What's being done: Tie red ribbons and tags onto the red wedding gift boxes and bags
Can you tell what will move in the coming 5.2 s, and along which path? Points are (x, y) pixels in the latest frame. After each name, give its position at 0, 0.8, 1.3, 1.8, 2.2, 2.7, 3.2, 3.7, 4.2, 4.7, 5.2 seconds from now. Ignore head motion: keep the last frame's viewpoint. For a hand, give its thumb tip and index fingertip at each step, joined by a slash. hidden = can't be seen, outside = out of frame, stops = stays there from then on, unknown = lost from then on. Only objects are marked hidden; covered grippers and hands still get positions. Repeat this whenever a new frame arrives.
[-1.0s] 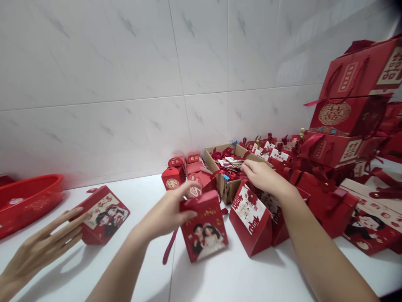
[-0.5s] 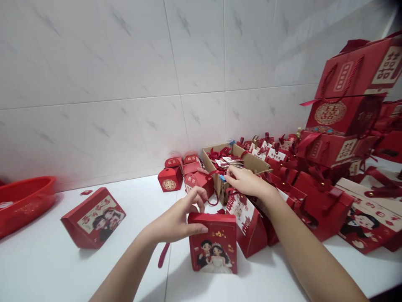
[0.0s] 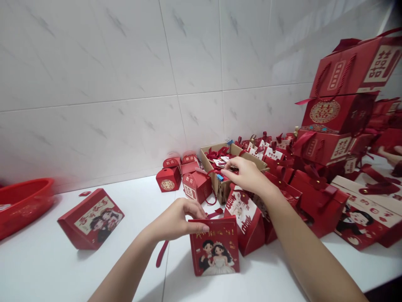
red gift box with bride and groom picture: (215, 246) (198, 238) (208, 237) (210, 240) (209, 239) (210, 240) (212, 238) stops
left hand: (210, 230)/(204, 230) (188, 189)/(185, 199) (196, 206)/(195, 212) (204, 211)/(207, 217) (206, 211)/(208, 217) (205, 211)/(208, 215) (208, 209)/(212, 215) (206, 210)/(207, 218) (208, 211)/(207, 216) (208, 211)/(206, 218) (206, 212)/(203, 220)
right hand: (223, 170)/(227, 175) (206, 194)/(210, 196) (205, 208)/(212, 212) (211, 216)/(217, 218) (220, 213)/(222, 216) (219, 209)/(220, 214) (220, 208)/(222, 214) (223, 195)/(220, 204) (332, 124)/(352, 111) (225, 175)/(224, 178) (227, 173)/(229, 182)

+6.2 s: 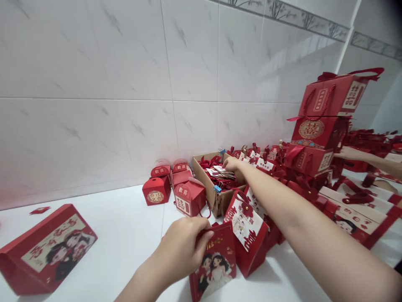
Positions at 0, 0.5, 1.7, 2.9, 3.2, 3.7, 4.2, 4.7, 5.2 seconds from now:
red gift box with bride and groom picture: (214, 262) (215, 261) (213, 262) (222, 258) stops
dark red ribbon strip: hidden hidden (240, 184) (268, 280) (274, 286) outside outside outside outside
left hand: (209, 230)/(205, 241) (209, 230)/(205, 242) (219, 241)/(210, 220) (214, 254)/(228, 267) (220, 263)/(250, 274) unknown
right hand: (219, 161)/(220, 159) (213, 171)/(214, 167) (265, 164)/(259, 145) unknown

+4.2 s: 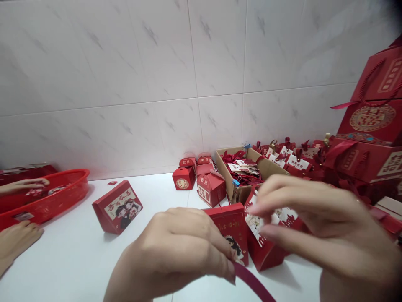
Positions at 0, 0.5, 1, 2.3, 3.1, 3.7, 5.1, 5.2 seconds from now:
red gift box with bride and groom picture: (229, 234) (229, 234) (229, 234) (229, 234) (229, 234) (229, 234) (223, 245) (223, 245)
dark red ribbon strip: (252, 282) (245, 293) (245, 293) (274, 278) (272, 265) (311, 206) (227, 216) (227, 218)
left hand: (226, 276)/(254, 298) (232, 290)/(249, 301) (222, 277)/(248, 291) (211, 235)/(225, 250) (225, 225)/(224, 229) (224, 218)/(235, 215) (218, 222)/(221, 212) (219, 224)/(223, 210)
right hand: (276, 258)/(264, 240) (247, 275)/(226, 273) (234, 271)/(235, 271) (233, 216)/(225, 210) (229, 223)/(230, 222) (241, 221)/(240, 212) (246, 225)/(242, 233) (243, 228)/(240, 235)

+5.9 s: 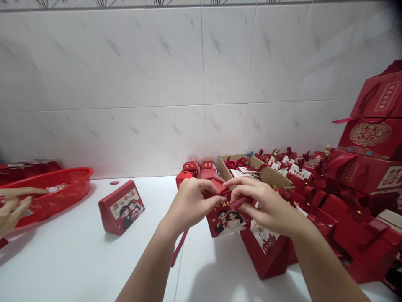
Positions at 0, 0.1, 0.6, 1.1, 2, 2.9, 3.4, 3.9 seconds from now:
red gift box with bride and groom picture: (227, 216) (231, 221) (239, 238) (241, 238) (247, 256) (251, 224) (232, 196) (228, 185)
dark red ribbon strip: (239, 204) (256, 214) (311, 230) (263, 166) (216, 185) (226, 221) (237, 241) (237, 220)
left hand: (224, 197)/(224, 202) (226, 196)/(226, 199) (231, 192)/(232, 202) (232, 191)/(234, 199) (202, 171)/(207, 171) (230, 218)/(233, 213) (221, 215)/(231, 219) (215, 202)/(223, 212)
right hand: (240, 203)/(236, 210) (241, 200)/(236, 205) (244, 201)/(244, 204) (233, 192)/(232, 182) (224, 214)/(233, 208) (242, 227)/(241, 233) (248, 216)/(245, 227) (239, 202)/(226, 196)

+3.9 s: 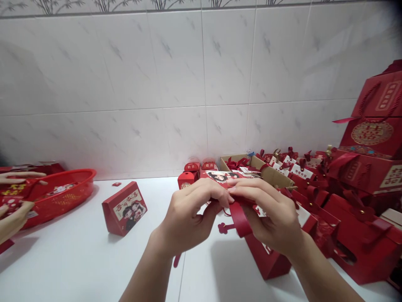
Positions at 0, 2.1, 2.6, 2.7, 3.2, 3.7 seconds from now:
red gift box with bride and groom picture: (231, 185) outside outside outside stops
dark red ribbon strip: (241, 220) outside outside outside hidden hidden
red triangular gift box with white flower tag: (269, 252) (269, 252) (269, 252) (269, 252) (269, 252) (266, 222)
red triangular gift box with white flower tag: (300, 222) (300, 222) (300, 222) (300, 222) (300, 222) (291, 220)
right hand: (243, 201)/(230, 195) outside outside outside (299, 241)/(316, 216) (284, 217)/(294, 212)

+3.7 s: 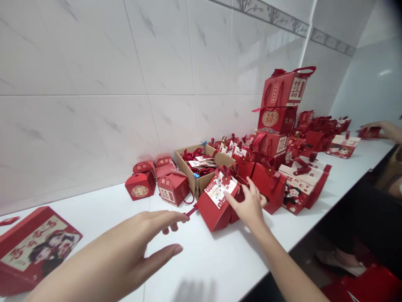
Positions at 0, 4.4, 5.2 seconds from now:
left hand: (179, 246)/(188, 218) (233, 223)/(248, 210) (208, 192)/(220, 184)
right hand: (229, 192)/(235, 186) (338, 150)/(337, 143) (250, 161)/(254, 139)

